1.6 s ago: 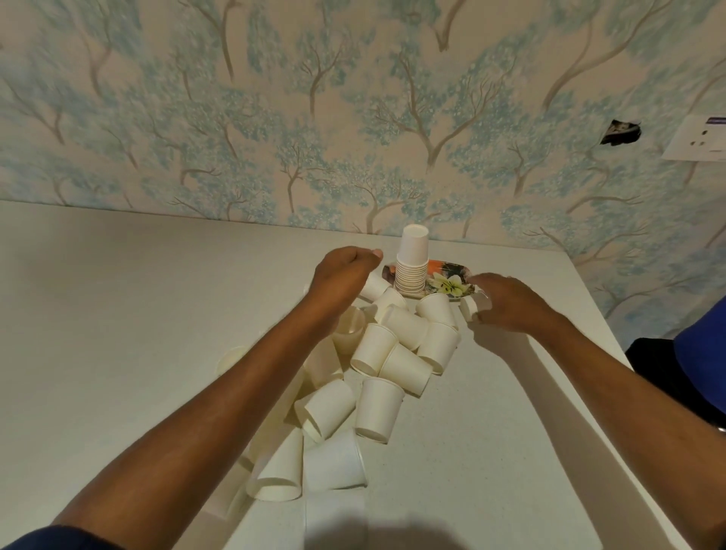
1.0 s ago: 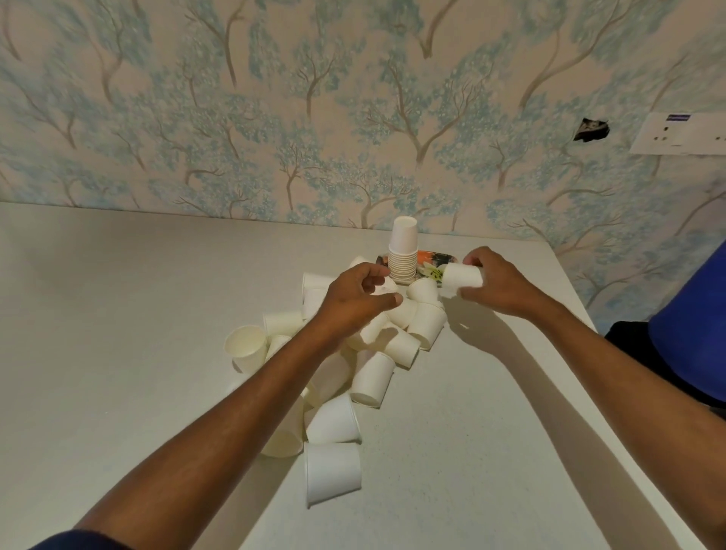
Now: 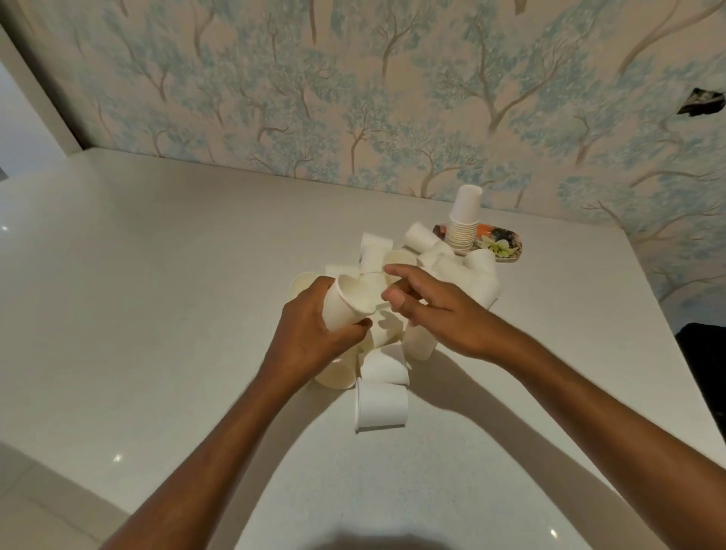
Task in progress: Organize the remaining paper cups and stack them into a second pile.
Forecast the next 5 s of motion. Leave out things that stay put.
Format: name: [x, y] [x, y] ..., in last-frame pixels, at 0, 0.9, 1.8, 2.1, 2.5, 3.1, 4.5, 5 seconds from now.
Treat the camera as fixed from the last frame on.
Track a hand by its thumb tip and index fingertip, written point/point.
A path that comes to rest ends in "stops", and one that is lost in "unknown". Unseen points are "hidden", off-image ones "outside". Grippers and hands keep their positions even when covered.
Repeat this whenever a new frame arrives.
white paper cup stack: [346, 302] [288, 395] [251, 384] [217, 374] [208, 359] [240, 332] [292, 265] [289, 265]
white paper cup: [381, 405] [366, 398] [267, 360] hidden hidden hidden hidden hidden
white paper cup: [279, 359] [279, 359] [279, 359] [279, 359] [269, 371] [285, 303] hidden hidden
left hand: [370, 325]/[345, 284] [325, 406]/[287, 365] [292, 394]/[255, 349] [252, 379]/[207, 338] [234, 366]/[191, 330] [262, 348]/[235, 303] [311, 284]/[305, 239] [308, 281]/[300, 236]
right hand: [387, 302]/[383, 272] [358, 412]/[371, 397] [270, 373]/[260, 370] [271, 350]/[266, 325] [262, 382]/[265, 346] [294, 287]/[302, 290] [291, 343]/[314, 294] [289, 352]/[299, 309]

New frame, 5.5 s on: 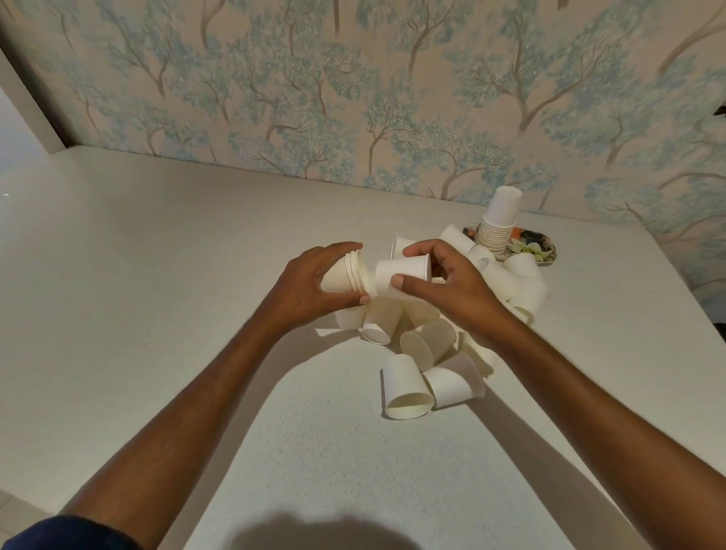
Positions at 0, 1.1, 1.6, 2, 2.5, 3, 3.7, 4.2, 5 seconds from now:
white paper cup stack: [346, 274] [459, 292] [470, 299] [463, 299] [442, 305] [485, 299] [503, 303] [513, 311] [483, 323]
white paper cup: [405, 387] [405, 387] [377, 401] [398, 327] [427, 312] hidden hidden hidden hidden
white paper cup: [455, 380] [455, 380] [455, 380] [455, 380] [455, 380] [455, 380] [476, 411] [471, 366] [470, 327]
left hand: [365, 297]/[355, 244] [375, 346]/[403, 329] [362, 406]/[397, 370] [394, 348]/[398, 299] [438, 331]/[439, 281] [466, 367]/[452, 308] [482, 431]/[474, 369] [486, 390]/[461, 340] [488, 346]/[474, 295]
right hand: [397, 280]/[406, 255] [459, 281]/[469, 263] [471, 288]/[479, 272] [465, 290]/[471, 270] [455, 291]/[453, 274] [493, 282]/[500, 271] [512, 284]/[522, 273] [520, 291]/[522, 279] [487, 301]/[484, 287]

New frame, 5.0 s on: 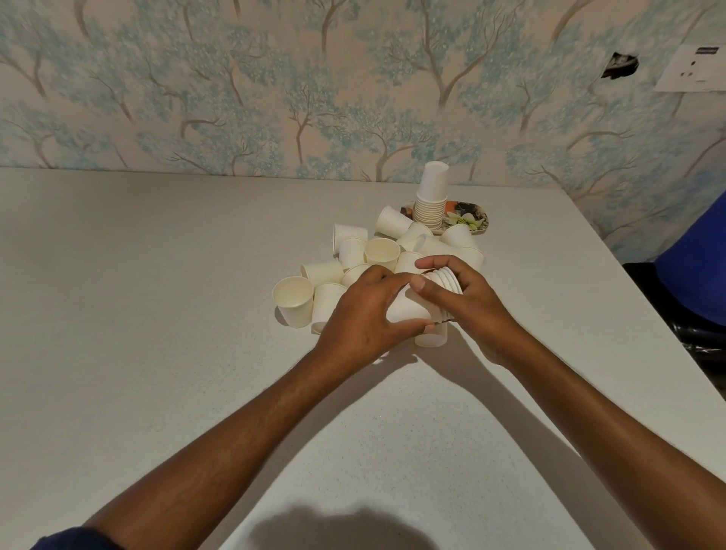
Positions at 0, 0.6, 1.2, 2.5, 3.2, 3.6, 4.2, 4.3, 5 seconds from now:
white paper cup stack: [423, 297] [455, 281] [451, 281] [412, 292] [423, 286] [421, 285] [404, 297] stops
white paper cup: [384, 328] [388, 331] [373, 335] [383, 295] hidden hidden hidden hidden hidden
white paper cup: [294, 301] [294, 301] [294, 301] [294, 301] [283, 302] [297, 306] [360, 311] [365, 310] hidden
left hand: [430, 319]/[412, 271] [401, 339]/[383, 320] [388, 337]/[369, 310] [365, 283]/[347, 257] [305, 320]/[273, 286] [318, 322]/[291, 281] [383, 331]/[365, 276] [388, 331]/[371, 276] [381, 326]/[350, 261]
right hand: [423, 276]/[420, 263] [455, 257]/[466, 251] [451, 257]/[460, 251] [417, 267]/[421, 265] [426, 262]/[429, 259] [424, 259]/[427, 257] [407, 270]/[411, 263] [403, 271]/[408, 265] [404, 283]/[416, 267]

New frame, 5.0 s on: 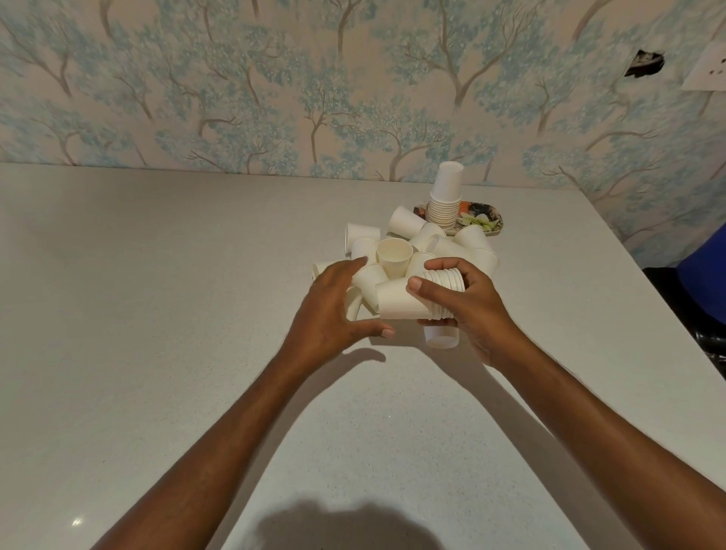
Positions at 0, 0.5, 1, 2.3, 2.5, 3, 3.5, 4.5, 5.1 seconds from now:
white paper cup stack: [419, 296] [430, 288] [430, 286] [369, 315] [368, 318] [358, 317] [371, 317] stops
white paper cup: [441, 335] [441, 335] [441, 335] [441, 335] [432, 323] [417, 315] [405, 301] hidden hidden
left hand: [393, 326]/[362, 260] [362, 321]/[332, 280] [354, 331]/[338, 292] [371, 343]/[358, 294] [367, 346]/[354, 299] [360, 345]/[346, 299] [373, 345]/[357, 300] [366, 341]/[349, 298] [369, 341]/[351, 297]
right hand: [417, 283]/[429, 268] [429, 276]/[440, 261] [428, 274]/[439, 259] [437, 288]/[440, 269] [428, 300]/[429, 280] [435, 289]/[429, 283] [422, 294]/[416, 286] [447, 310]/[449, 277] [446, 272]/[461, 284]

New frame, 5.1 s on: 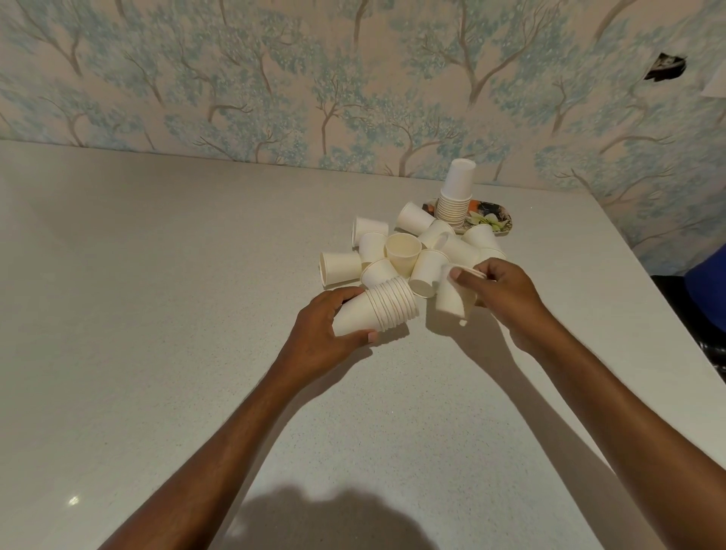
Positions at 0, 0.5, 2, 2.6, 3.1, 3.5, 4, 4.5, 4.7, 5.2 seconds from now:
white paper cup stack: [375, 308] [387, 305] [428, 281] [424, 275] [431, 268] [411, 275] [399, 283] [393, 280] [393, 281] [403, 286]
white paper cup: [456, 293] [437, 279] hidden hidden hidden hidden hidden hidden hidden hidden
white paper cup: [340, 268] [340, 268] [350, 266] [332, 253] [376, 281] hidden hidden hidden hidden hidden
white paper cup: [491, 254] [491, 254] [491, 254] [491, 254] [491, 254] [491, 254] [491, 254] [483, 262] [485, 261] [514, 275]
left hand: [375, 335]/[359, 291] [389, 331]/[373, 285] [351, 285]/[346, 246] [338, 246]/[317, 233] [373, 276]/[365, 268] [391, 285]/[380, 271] [394, 299]/[387, 283] [385, 300]/[379, 281] [385, 299]/[379, 281] [396, 305]/[390, 287]
right hand: [456, 270]/[470, 283] [443, 267]/[436, 257] [440, 277]/[446, 262] [437, 272]/[444, 257] [435, 267]/[442, 251] [427, 269]/[432, 253] [429, 255]/[429, 252] [457, 280]/[493, 250] [462, 281]/[495, 251] [499, 260]/[526, 256]

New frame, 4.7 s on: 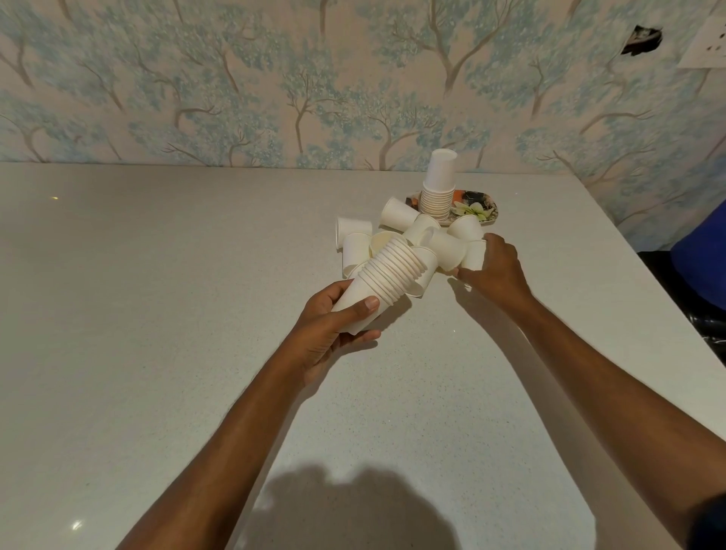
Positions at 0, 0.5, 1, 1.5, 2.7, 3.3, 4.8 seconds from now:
white paper cup stack: [379, 285] [390, 289] [424, 299] [424, 303] [293, 307] [300, 282] [315, 283]
white paper cup: [473, 255] [503, 268] [474, 250] [453, 267] hidden hidden hidden
white paper cup: [365, 278] [365, 278] [365, 278] [365, 278] [364, 300] [361, 324] hidden
left hand: [372, 305]/[366, 286] [384, 311]/[377, 290] [418, 320]/[407, 298] [423, 317]/[410, 300] [314, 325]/[286, 294] [328, 297]/[272, 264] [320, 281]/[294, 262]
right hand: [451, 276]/[482, 243] [487, 253]/[514, 246] [473, 237]/[466, 227] [443, 254]/[428, 249] [369, 316]/[357, 274] [357, 339]/[357, 292] [380, 265]/[391, 228]

